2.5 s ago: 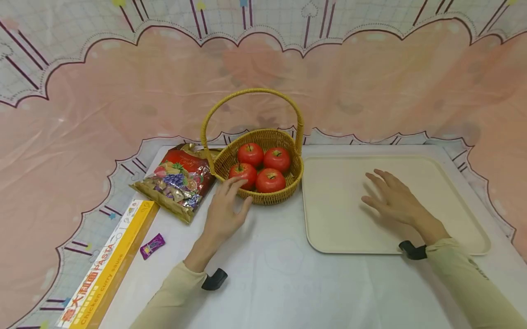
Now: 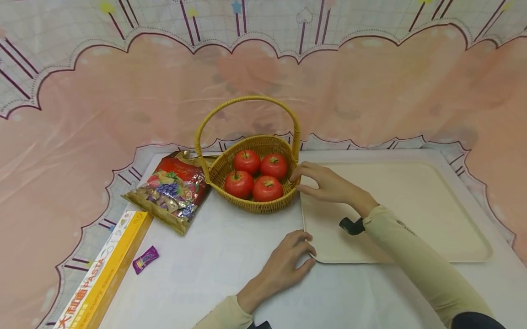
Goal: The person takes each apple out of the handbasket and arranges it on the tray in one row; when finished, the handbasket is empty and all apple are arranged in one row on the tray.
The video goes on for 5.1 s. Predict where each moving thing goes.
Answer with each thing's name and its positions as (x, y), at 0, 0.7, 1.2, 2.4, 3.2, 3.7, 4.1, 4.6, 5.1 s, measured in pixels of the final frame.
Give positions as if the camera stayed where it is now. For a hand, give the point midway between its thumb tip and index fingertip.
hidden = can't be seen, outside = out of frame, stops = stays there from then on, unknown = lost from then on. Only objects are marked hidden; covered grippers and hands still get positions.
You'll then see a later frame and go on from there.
red apple: (268, 189) (268, 189) (266, 189) (264, 189) (268, 185) (274, 181) (277, 179) (281, 176) (290, 174)
right hand: (289, 186) (265, 188) (257, 193) (252, 195) (255, 190) (262, 186) (264, 184) (268, 179) (275, 178)

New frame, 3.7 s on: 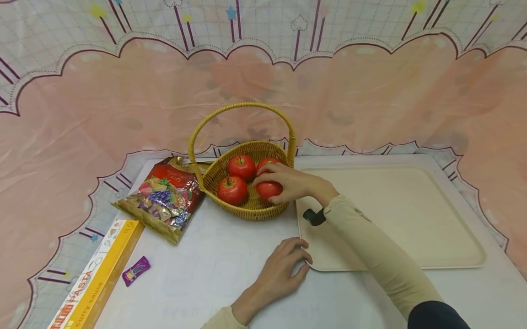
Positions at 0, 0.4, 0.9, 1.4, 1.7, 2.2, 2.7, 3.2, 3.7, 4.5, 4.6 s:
red apple: (269, 187) (273, 186) (277, 183) (285, 181) (294, 180) (302, 179) (311, 178) (320, 186) (321, 194) stops
left hand: (303, 264) (303, 264) (303, 264) (303, 264) (303, 264) (303, 264) (302, 264) (303, 264) (304, 267) (297, 222) (298, 221)
right hand: (257, 193) (259, 191) (263, 186) (271, 185) (278, 185) (288, 184) (296, 184) (305, 191) (307, 196) (310, 192) (311, 192)

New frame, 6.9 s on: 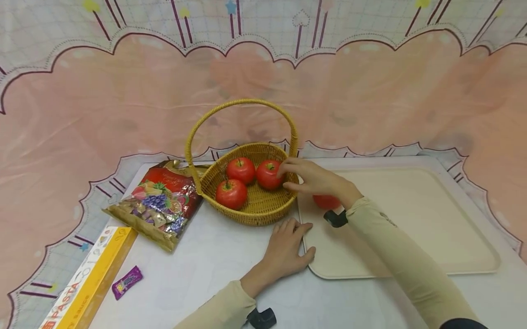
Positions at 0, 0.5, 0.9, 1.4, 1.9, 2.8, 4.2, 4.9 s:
right hand: (275, 181) (267, 182) (263, 180) (258, 182) (256, 185) (254, 185) (258, 182) (265, 182)

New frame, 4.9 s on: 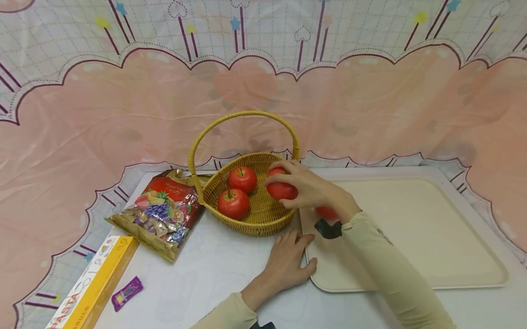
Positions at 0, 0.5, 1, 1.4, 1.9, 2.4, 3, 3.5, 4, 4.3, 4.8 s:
red apple: (282, 185) (290, 187) (302, 188) (313, 188) (324, 186) (337, 184) (343, 184) (348, 185) (355, 186) (358, 188) (357, 193)
right hand: (267, 192) (273, 195) (287, 195) (297, 195) (308, 193) (320, 189) (326, 188) (331, 188) (338, 188) (341, 190) (342, 195)

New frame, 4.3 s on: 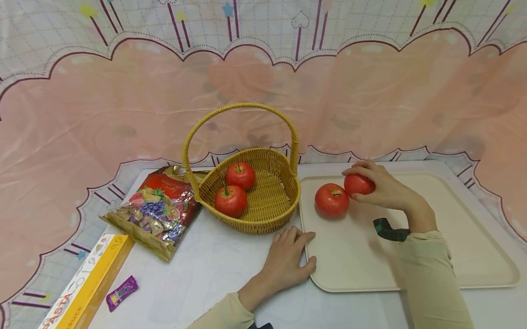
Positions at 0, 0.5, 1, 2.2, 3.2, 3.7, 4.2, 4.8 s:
red apple: (360, 184) (359, 189) (358, 194) (363, 196) stops
left hand: (308, 245) (308, 245) (308, 245) (308, 245) (308, 245) (309, 246) (328, 278) (333, 291)
right hand: (342, 186) (343, 191) (341, 197) (340, 182) (316, 180) (293, 183) (276, 189) (257, 193)

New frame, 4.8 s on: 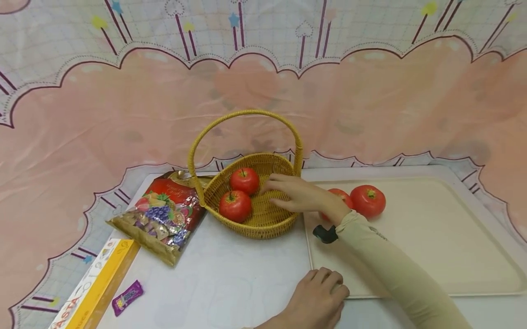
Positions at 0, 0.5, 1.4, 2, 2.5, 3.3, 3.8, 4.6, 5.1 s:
red apple: (235, 207) (235, 207) (235, 207) (233, 206) (231, 207) (231, 207) (235, 205) (253, 198) (260, 197)
right hand: (261, 199) (243, 201) (228, 209) (222, 206) (221, 212) (221, 216) (224, 210) (242, 202) (247, 199)

